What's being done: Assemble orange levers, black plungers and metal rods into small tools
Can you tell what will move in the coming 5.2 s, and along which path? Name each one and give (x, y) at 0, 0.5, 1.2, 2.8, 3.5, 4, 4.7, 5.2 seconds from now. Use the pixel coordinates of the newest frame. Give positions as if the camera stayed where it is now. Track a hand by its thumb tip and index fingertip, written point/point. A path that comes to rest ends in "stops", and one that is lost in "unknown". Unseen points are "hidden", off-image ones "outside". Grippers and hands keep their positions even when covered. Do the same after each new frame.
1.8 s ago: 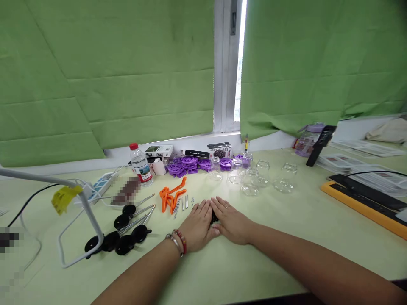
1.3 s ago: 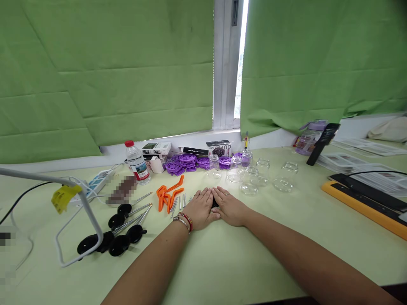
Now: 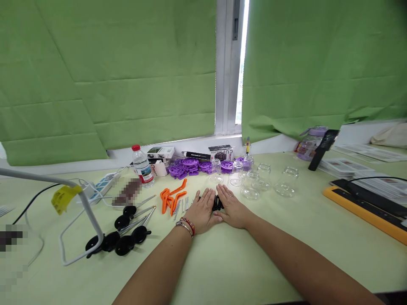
black plunger with metal rod: (139, 234) (139, 234) hidden (161, 203) (176, 209) (182, 210) (182, 210) (185, 210)
orange lever: (180, 187) (180, 187) (180, 187) (182, 182) (217, 195) (205, 199) (204, 204) (201, 207)
bunch of black plastic handles: (218, 202) (205, 201) stops
left hand: (222, 218)/(217, 192) (200, 222)/(196, 194) (151, 231)/(154, 231) (158, 190)/(162, 197) (177, 196)/(181, 203) (185, 199)/(187, 205) (187, 201)/(188, 201) (195, 214)/(193, 206)
right hand: (215, 212)/(216, 187) (216, 219)/(211, 194) (207, 270)/(190, 253) (179, 189)/(177, 187) (211, 194)/(214, 187) (210, 206)/(204, 201) (205, 204)/(204, 200) (204, 209)/(203, 204)

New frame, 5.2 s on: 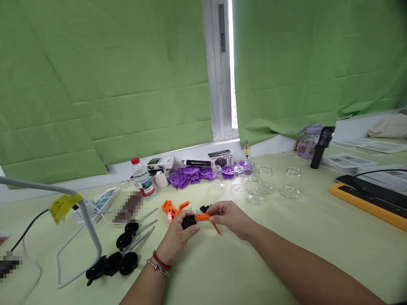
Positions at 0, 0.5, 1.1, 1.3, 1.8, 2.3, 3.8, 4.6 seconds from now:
black plunger with metal rod: (189, 222) (194, 228) (196, 236) (196, 238) (175, 218) (171, 215) (195, 228) (196, 230)
orange lever: (206, 218) (204, 225) (200, 230) (199, 233) (181, 208) (178, 206) (202, 221) (203, 223)
left hand: (200, 225)/(197, 217) (207, 234)/(204, 226) (192, 217)/(203, 227) (198, 225)/(202, 228) (173, 212)/(176, 206) (169, 209)/(170, 206) (193, 213)/(202, 217) (194, 215)/(204, 218)
right hand: (209, 220)/(207, 214) (210, 227)/(202, 225) (210, 232)/(197, 232) (209, 235)/(196, 234) (213, 209)/(209, 199) (190, 231)/(185, 230) (196, 199)/(196, 198) (193, 203)/(195, 202)

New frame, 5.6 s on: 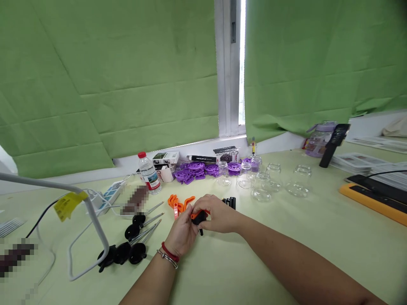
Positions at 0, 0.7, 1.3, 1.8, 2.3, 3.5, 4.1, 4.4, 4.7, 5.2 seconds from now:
black plunger with metal rod: (200, 219) (206, 220) (195, 204) (191, 202) (191, 201) (197, 205) stops
orange lever: (195, 215) (206, 211) (194, 197) (190, 194) (190, 193) (196, 196) stops
black plastic handle: (234, 202) (234, 203) (234, 204) (239, 202) (239, 198) (219, 214) (219, 215) (220, 216) (219, 217) (215, 218)
left hand: (191, 202)/(201, 205) (202, 212)/(207, 215) (191, 202)/(195, 201) (189, 201)/(192, 197) (187, 200)/(192, 197) (190, 202)/(198, 200) (193, 204)/(202, 201) (195, 204)/(202, 201) (195, 204)/(201, 200) (195, 205)/(195, 207)
right hand: (201, 228)/(196, 220) (208, 231)/(200, 218) (235, 200)/(238, 198) (238, 201)/(240, 195) (244, 202)/(242, 194) (220, 220)/(218, 213) (217, 221)/(217, 216) (217, 221)/(218, 217) (216, 221)/(217, 217) (213, 223)/(215, 218)

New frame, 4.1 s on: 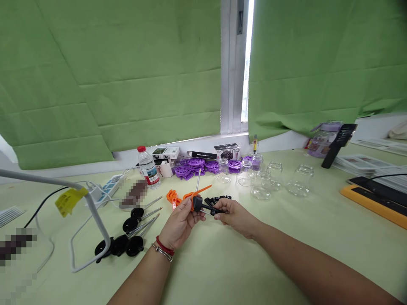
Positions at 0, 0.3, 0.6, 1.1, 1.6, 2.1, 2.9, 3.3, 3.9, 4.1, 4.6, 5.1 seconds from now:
orange lever: (196, 193) (197, 194) (198, 194) (196, 193) (196, 193) (197, 192) (198, 192) (198, 189) (192, 197) (195, 203) (198, 197) (194, 196)
black plastic handle: (218, 212) (218, 212) (217, 213) (214, 214) (213, 215) (213, 214) (212, 213) (208, 213) (207, 215) (208, 216) (213, 225) (210, 224)
left hand: (192, 200)/(201, 198) (193, 200)/(201, 197) (193, 200)/(199, 196) (193, 201)/(193, 203) (205, 208)/(192, 204) (205, 208)/(190, 197) (205, 209)/(193, 191) (201, 208)/(191, 188) (199, 206)/(195, 192) (204, 210)/(197, 192) (225, 244)/(197, 192) (217, 231)/(197, 193)
right hand: (215, 218)/(216, 212) (215, 218)/(216, 214) (214, 218)/(215, 214) (211, 219)/(213, 215) (209, 220)/(211, 217) (210, 219)/(211, 217) (211, 218)/(209, 218) (206, 215)/(209, 216) (207, 216)/(205, 220) (207, 215)/(205, 221) (208, 220)/(202, 221) (205, 215)/(205, 227)

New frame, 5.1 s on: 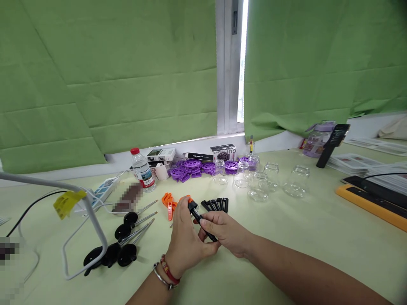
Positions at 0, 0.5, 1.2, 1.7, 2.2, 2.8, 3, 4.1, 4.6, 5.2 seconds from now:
black plunger with metal rod: (193, 207) (190, 207) (188, 207) (182, 210) stops
black plastic handle: (207, 230) (199, 221) (195, 223) (188, 221) (190, 223) stops
left hand: (214, 236)/(193, 197) (207, 233)/(189, 198) (200, 226)/(187, 199) (196, 227)/(182, 201) (196, 230)/(185, 204) (197, 231)/(185, 204) (197, 232)/(185, 204) (197, 234)/(186, 208) (192, 224)/(186, 206) (189, 221)/(185, 201)
right hand: (201, 221)/(201, 234) (199, 228)/(209, 238) (198, 223)/(204, 234) (199, 215)/(202, 216) (200, 212)/(202, 215) (203, 216)/(201, 217) (203, 216)/(200, 218) (193, 220)/(188, 224) (189, 218)/(192, 218) (188, 218)/(187, 224)

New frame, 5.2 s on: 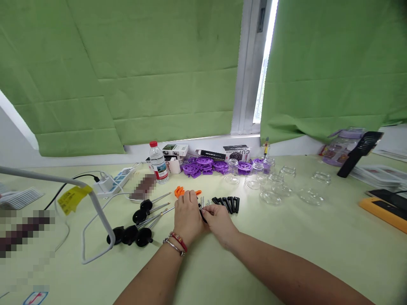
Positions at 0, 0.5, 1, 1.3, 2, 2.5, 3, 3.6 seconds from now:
black plunger with metal rod: (197, 205) (196, 204) (195, 203) (199, 206) (200, 209) (202, 212) stops
black plastic handle: (203, 216) (201, 215) (200, 215) (203, 220) (204, 222) (205, 225) stops
left hand: (200, 214)/(198, 195) (204, 216)/(196, 196) (213, 226)/(200, 200) (216, 235)/(205, 208) (216, 239)/(207, 208) (217, 245)/(207, 215) (218, 250)/(206, 218) (216, 251)/(208, 218)
right hand: (201, 211)/(199, 216) (204, 211)/(204, 212) (208, 211)/(207, 212) (210, 214)/(206, 220) (207, 218)/(205, 221) (207, 222)/(207, 226) (208, 228)/(209, 228) (206, 227)/(204, 229)

